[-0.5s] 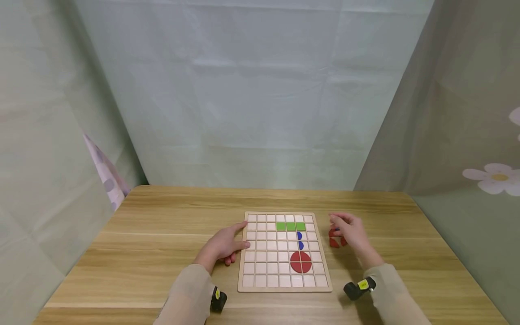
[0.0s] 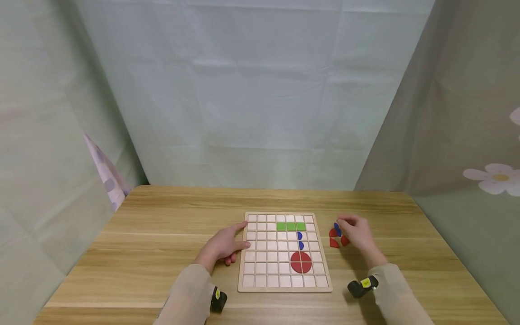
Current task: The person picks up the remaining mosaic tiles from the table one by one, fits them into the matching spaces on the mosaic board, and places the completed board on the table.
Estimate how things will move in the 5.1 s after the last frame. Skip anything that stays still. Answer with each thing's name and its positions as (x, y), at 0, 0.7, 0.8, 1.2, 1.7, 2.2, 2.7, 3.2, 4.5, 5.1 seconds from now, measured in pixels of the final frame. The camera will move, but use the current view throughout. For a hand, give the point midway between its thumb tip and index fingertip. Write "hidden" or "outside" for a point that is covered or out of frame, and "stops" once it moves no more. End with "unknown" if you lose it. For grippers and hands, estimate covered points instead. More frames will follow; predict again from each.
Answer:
right hand: (330, 220) (332, 228) (332, 229) (332, 229) (333, 228) (331, 229) (332, 229) (330, 233) (327, 227) (325, 225)

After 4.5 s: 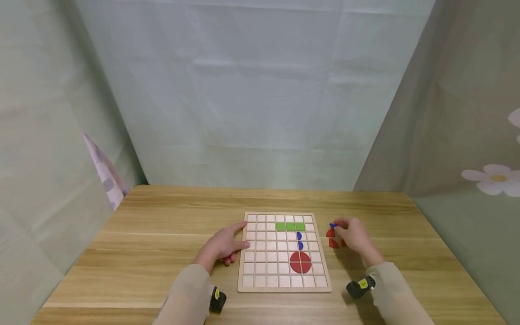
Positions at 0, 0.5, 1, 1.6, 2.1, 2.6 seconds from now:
blue semicircle tile: (335, 227) (334, 227) (328, 230) (324, 229) (318, 228) (312, 231)
right hand: (326, 227) (324, 226) (319, 229) (314, 231) (309, 229) (304, 228)

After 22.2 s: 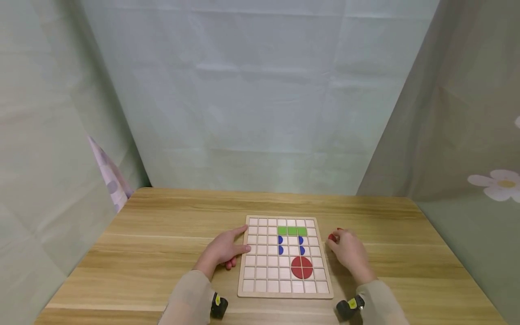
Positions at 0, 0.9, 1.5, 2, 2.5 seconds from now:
red quarter-circle tile: (332, 237) (331, 240) (326, 238) (320, 239) (314, 240)
right hand: (323, 240) (322, 243) (314, 239) (307, 240) (302, 242)

